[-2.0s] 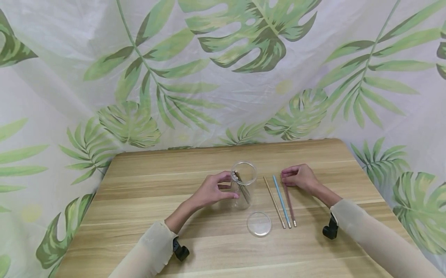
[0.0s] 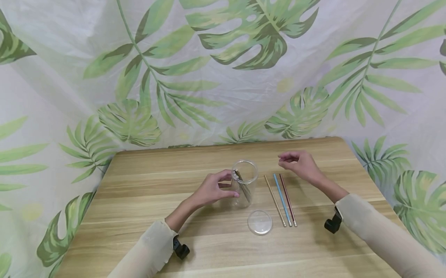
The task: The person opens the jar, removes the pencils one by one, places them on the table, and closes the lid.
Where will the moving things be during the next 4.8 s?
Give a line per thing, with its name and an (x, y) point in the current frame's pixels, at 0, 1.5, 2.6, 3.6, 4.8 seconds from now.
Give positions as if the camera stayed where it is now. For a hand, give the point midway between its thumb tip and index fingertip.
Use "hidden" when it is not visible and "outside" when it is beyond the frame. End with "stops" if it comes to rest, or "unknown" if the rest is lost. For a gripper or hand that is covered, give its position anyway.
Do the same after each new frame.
yellow pencil: hidden hidden hidden (243, 186) (243, 169)
right hand: (269, 160) (234, 167) (228, 172) (228, 168) (241, 151)

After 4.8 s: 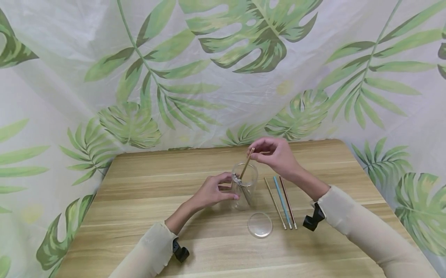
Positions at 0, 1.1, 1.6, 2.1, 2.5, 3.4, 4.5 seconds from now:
yellow pencil: (243, 171) (273, 146) (292, 152) (297, 165) (299, 177) (300, 197) (296, 201)
right hand: (241, 153) (281, 123) (291, 123) (289, 135) (285, 148) (281, 170) (279, 177)

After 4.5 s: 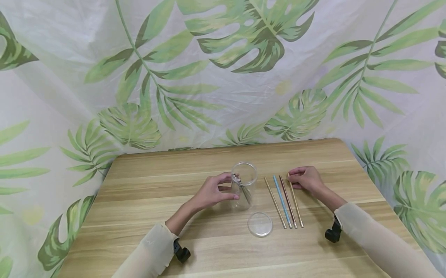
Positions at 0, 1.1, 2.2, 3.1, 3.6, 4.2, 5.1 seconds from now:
right hand: (279, 176) (278, 179) (266, 161) (240, 171) (234, 178) stops

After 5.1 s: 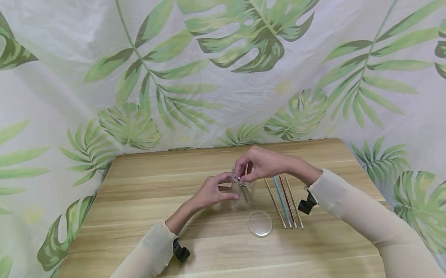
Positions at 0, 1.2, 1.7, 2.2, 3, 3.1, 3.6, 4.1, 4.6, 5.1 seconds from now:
black striped pencil: (245, 192) (247, 177) (250, 173) (254, 165) (265, 151) (266, 149) (287, 144) (303, 154) (309, 167) (312, 182)
right hand: (231, 180) (236, 160) (242, 155) (251, 145) (269, 126) (272, 124) (285, 113) (291, 123) (292, 138) (293, 156)

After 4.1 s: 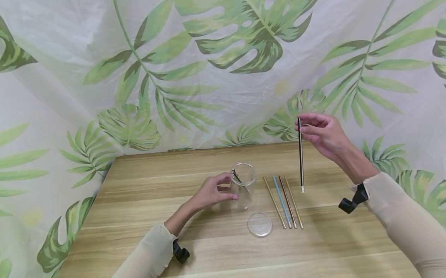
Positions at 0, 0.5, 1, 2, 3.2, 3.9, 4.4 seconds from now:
black striped pencil: (301, 154) (307, 167) (311, 181) (302, 197) (300, 201) stops
right hand: (290, 123) (291, 138) (292, 156) (284, 173) (281, 178) (282, 177) (275, 162)

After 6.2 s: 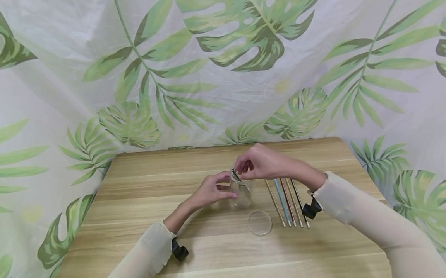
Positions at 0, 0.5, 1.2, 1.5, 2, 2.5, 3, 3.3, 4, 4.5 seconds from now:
yellow pencil: hidden hidden hidden hidden (243, 186) (242, 179) (246, 170) (248, 166) (254, 160) (258, 155)
right hand: (230, 175) (229, 177) (228, 178) (228, 177) (229, 171) (233, 162) (240, 150) (244, 146) (254, 139) (262, 133)

